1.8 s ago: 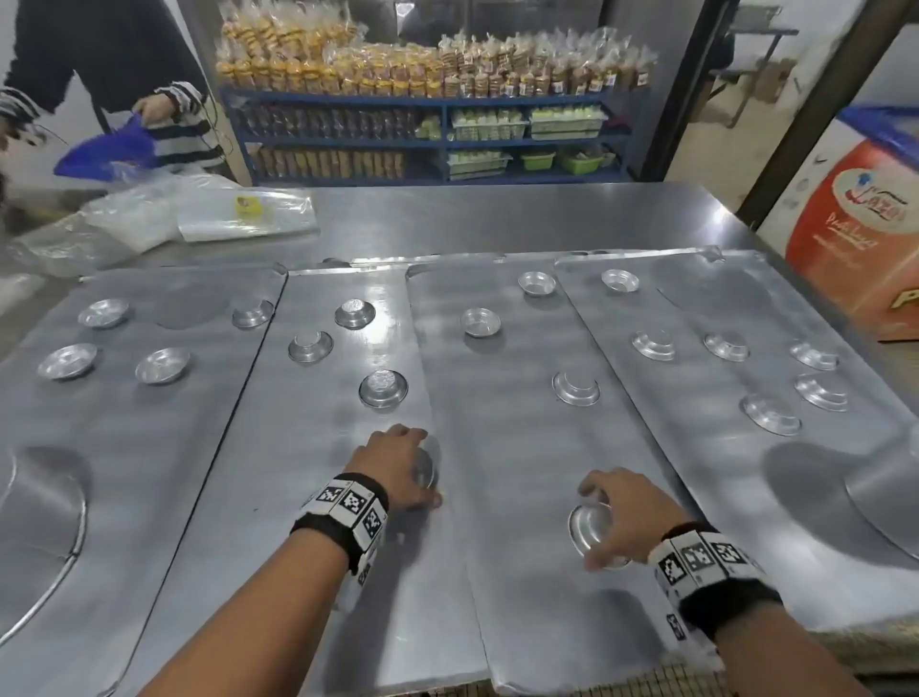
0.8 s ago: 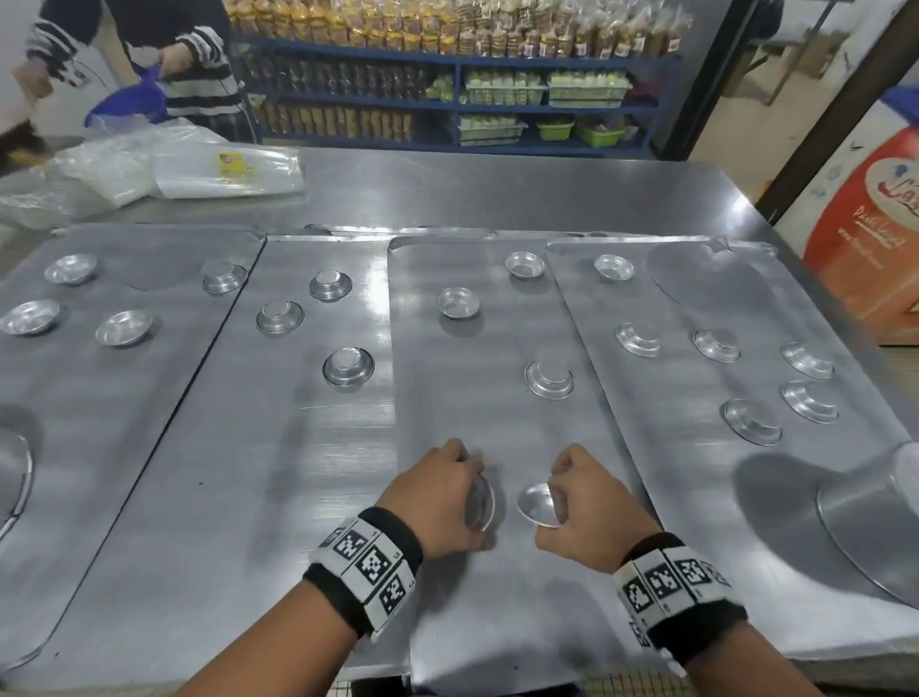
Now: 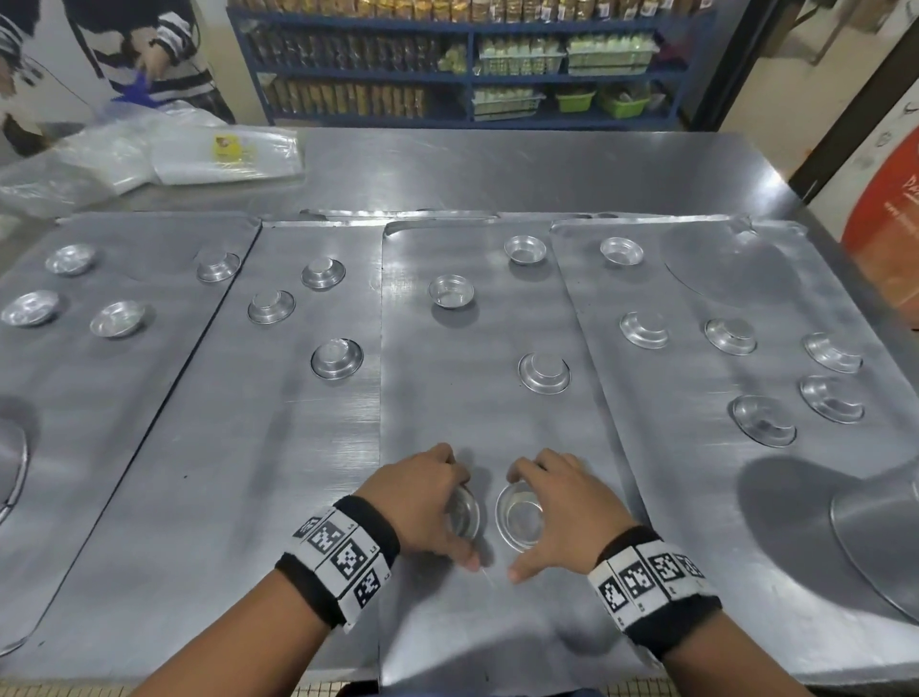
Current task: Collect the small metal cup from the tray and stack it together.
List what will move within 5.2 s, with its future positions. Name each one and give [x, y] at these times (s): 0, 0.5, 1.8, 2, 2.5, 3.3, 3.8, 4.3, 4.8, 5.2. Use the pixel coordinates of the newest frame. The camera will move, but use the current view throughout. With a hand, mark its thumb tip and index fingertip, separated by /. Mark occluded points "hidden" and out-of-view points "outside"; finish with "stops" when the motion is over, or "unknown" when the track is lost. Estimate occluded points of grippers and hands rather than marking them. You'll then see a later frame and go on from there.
small metal cup: [451, 292] [451, 292] [463, 352] [466, 398] [462, 497] [462, 516] [441, 517] stops
small metal cup: [544, 372] [544, 372] [540, 391] [534, 426] [522, 506] [520, 516] [536, 516] stops
left hand: [480, 566]/[464, 483] [476, 345]/[466, 315] [475, 373]/[458, 350] [473, 425]/[457, 400] [476, 540]/[465, 481] [463, 559]/[465, 491] [558, 440]/[547, 411] [651, 346]/[652, 317] [667, 351]/[652, 325] [664, 356]/[656, 326]
right hand: [508, 582]/[508, 483] [536, 398]/[540, 356] [534, 413]/[548, 374] [524, 450]/[547, 424] [516, 556]/[523, 501] [518, 560]/[512, 483] [615, 477]/[618, 437] [753, 409]/[761, 393] [763, 425]/[762, 405] [750, 429]/[762, 391]

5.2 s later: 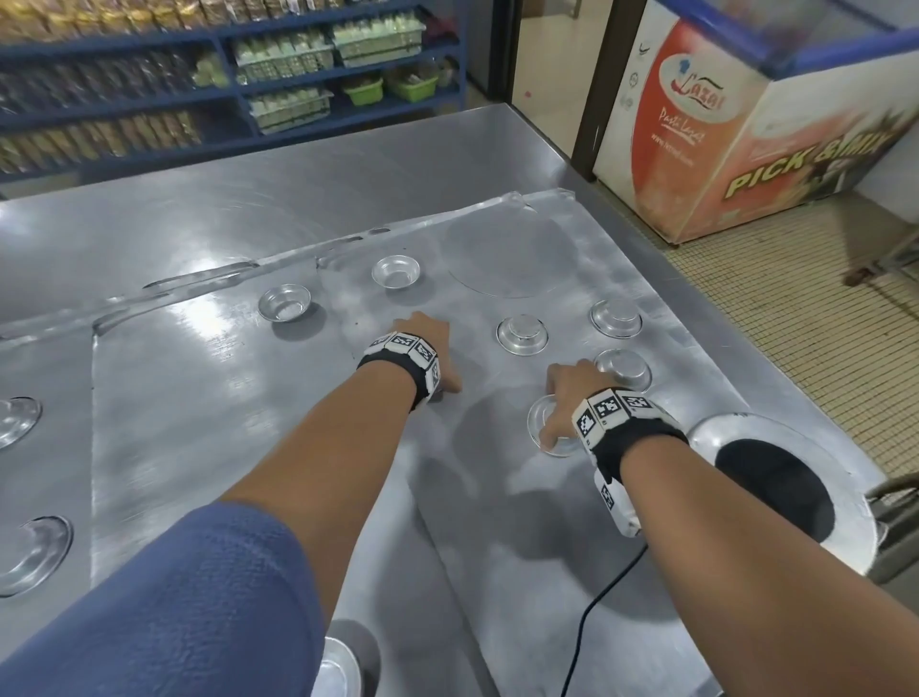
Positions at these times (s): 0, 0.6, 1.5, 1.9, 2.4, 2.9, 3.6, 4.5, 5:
small metal cup: [414, 392] [332, 477] outside outside outside outside stops
small metal cup: [554, 425] [444, 499] outside outside outside outside stops
small metal cup: [521, 333] [521, 333] [521, 333] [521, 333] [521, 333] [521, 333] [532, 334] [432, 379] [361, 411]
small metal cup: [615, 318] [615, 318] [615, 318] [615, 318] [615, 318] [615, 318] [605, 316] [586, 366] [451, 411]
left hand: [452, 392]/[438, 357] [337, 485]/[304, 460] outside outside outside [447, 485]/[435, 449] [540, 330]/[527, 322] [534, 346]/[507, 304] [373, 440]/[323, 431]
right hand: [549, 447]/[555, 395] [435, 520]/[475, 498] outside/[262, 674] outside/[276, 671] outside/[265, 648] [494, 496]/[497, 450] [626, 358]/[618, 326] [583, 374]/[602, 350] [451, 446]/[476, 427]

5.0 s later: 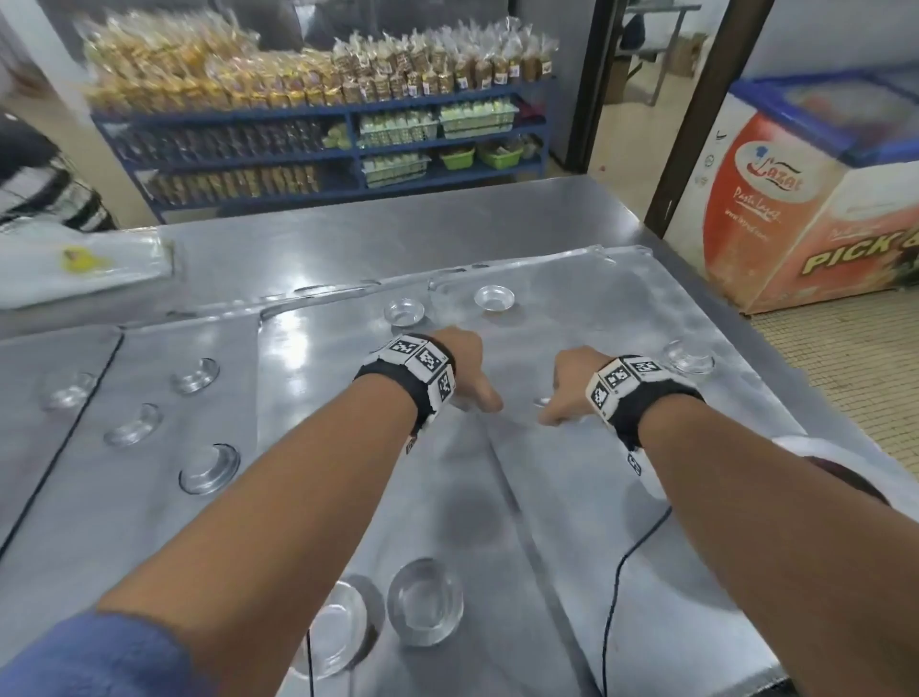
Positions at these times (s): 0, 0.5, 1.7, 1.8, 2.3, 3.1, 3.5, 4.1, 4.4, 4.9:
small metal cup: [462, 401] [375, 532] [360, 597] stops
small metal cup: [546, 402] [423, 542] [427, 601] stops
small metal cup: [689, 359] [689, 359] [689, 359] [689, 359] [689, 359] [687, 358] [689, 356] [620, 356] [530, 390] [433, 527]
small metal cup: [494, 297] [494, 297] [494, 297] [494, 297] hidden hidden [507, 305] [487, 323] [413, 400] [337, 574]
left hand: [493, 405]/[460, 390] [363, 613]/[352, 549] [393, 586]/[382, 552] [421, 538]/[405, 512] [566, 327]/[545, 313] [524, 305]/[504, 279] [523, 303]/[502, 298] [509, 329]/[485, 311] [439, 420]/[427, 366] [340, 624]/[346, 555]
right hand: [552, 421]/[575, 406] [426, 609]/[397, 511] [425, 589]/[428, 524] [472, 540]/[475, 498] [669, 363]/[679, 348] [686, 374]/[680, 340] [685, 372]/[681, 336] [619, 364]/[636, 344] [536, 416]/[561, 402] [422, 615]/[404, 520]

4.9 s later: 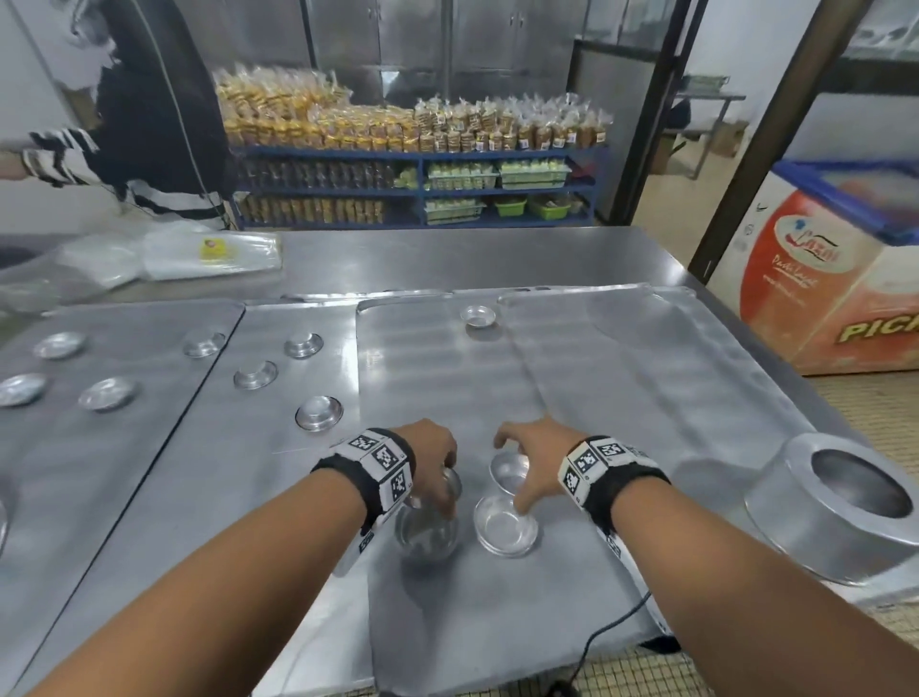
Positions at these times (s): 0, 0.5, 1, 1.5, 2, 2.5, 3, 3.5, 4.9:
small metal cup: [511, 471] [499, 518] [504, 525] [511, 536] [511, 536] [511, 536] [511, 536] [511, 536] hidden
small metal cup: [439, 487] [432, 524] [427, 532] [423, 537] [423, 537] [423, 537] [423, 537] [423, 537] hidden
small metal cup: [478, 316] [478, 316] [478, 316] [478, 316] [478, 316] [470, 321] [470, 352] [487, 407] [496, 520]
small metal cup: [319, 412] [319, 412] [319, 412] [325, 409] [330, 407] [327, 408] [328, 419] hidden [440, 527]
left hand: [450, 512]/[448, 473] [444, 560]/[443, 500] [438, 546]/[442, 496] [345, 402]/[346, 385] [342, 412]/[325, 404] [346, 417]/[325, 402] [352, 426]/[320, 405] [342, 439]/[311, 433] [438, 556]/[441, 500]
right hand: [514, 515]/[496, 452] [512, 564]/[488, 496] [489, 565]/[478, 497] [483, 400]/[485, 385] [475, 343]/[483, 313] [464, 333]/[478, 307] [466, 364]/[472, 337] [479, 429]/[476, 386] [500, 555]/[481, 497]

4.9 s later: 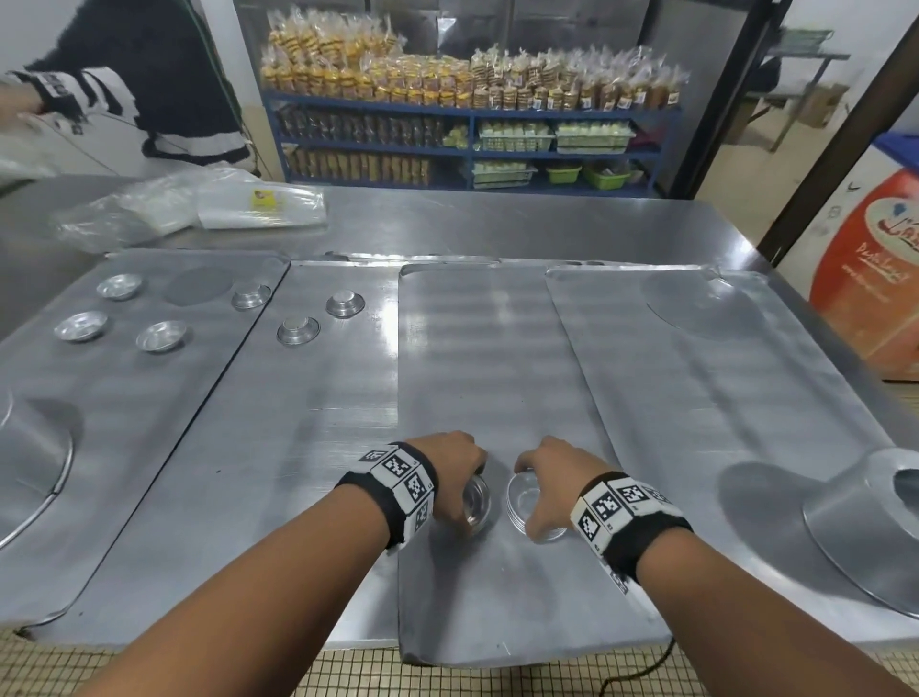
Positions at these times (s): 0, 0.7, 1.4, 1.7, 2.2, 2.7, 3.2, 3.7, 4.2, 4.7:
small metal cup: [299, 331] [299, 331] [308, 327] [311, 330] [318, 341] [327, 356] [444, 430] [470, 496] stops
small metal cup: [345, 303] [345, 303] [336, 300] [340, 305] [337, 308] [368, 335] [492, 416] [531, 498] [526, 502] [535, 503]
left hand: [469, 530]/[475, 474] [350, 390]/[344, 375] [313, 338]/[301, 319] [315, 340]/[305, 318] [299, 339]/[282, 322] [334, 366]/[302, 360] [451, 460]/[434, 431] [481, 530]/[472, 474] [479, 531]/[475, 475] [422, 458]/[430, 434]
right hand: [533, 537]/[517, 476] [380, 395]/[393, 373] [332, 312]/[346, 291] [322, 315]/[344, 291] [320, 309]/[340, 296] [365, 345]/[388, 323] [489, 460]/[485, 402] [539, 546]/[516, 476] [537, 541]/[515, 481] [466, 478]/[455, 429]

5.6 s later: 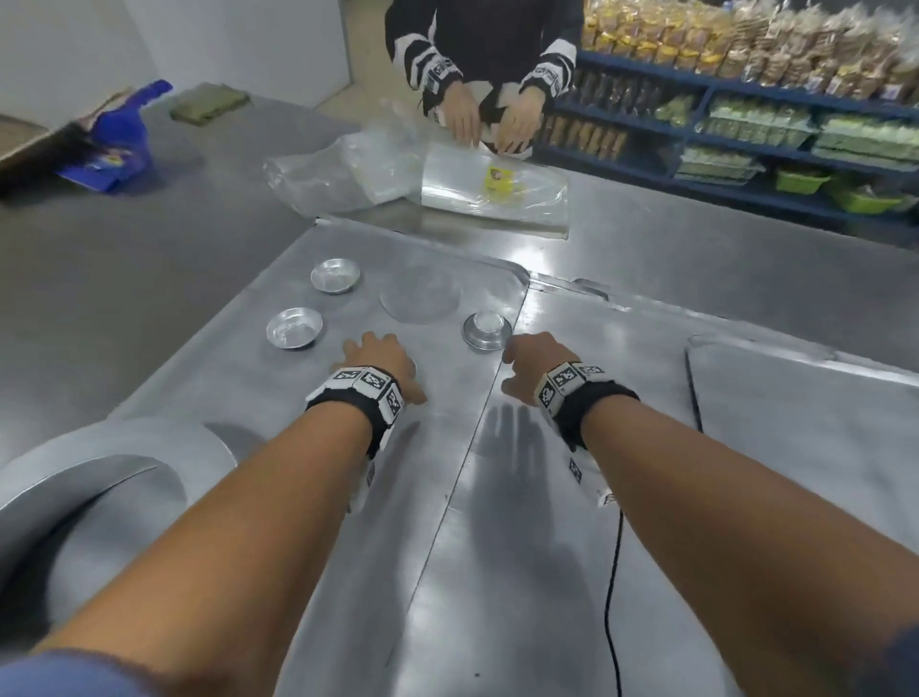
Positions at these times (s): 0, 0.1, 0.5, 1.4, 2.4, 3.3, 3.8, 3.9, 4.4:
small metal cup: [400, 369] [402, 368] [407, 376] [552, 473] outside outside outside outside hidden
small metal cup: [487, 331] [487, 331] [480, 329] [670, 489] outside outside outside outside hidden
left hand: [429, 397]/[398, 366] [415, 400]/[396, 383] [432, 411]/[391, 376] [588, 505]/[527, 461] outside outside outside/[705, 628] [665, 596]/[631, 541] [327, 340]/[305, 328]
right hand: [508, 381]/[510, 354] [495, 365]/[502, 340] [457, 349]/[485, 311] [673, 505]/[723, 493] outside outside outside [776, 681]/[753, 615] [452, 370]/[440, 359]

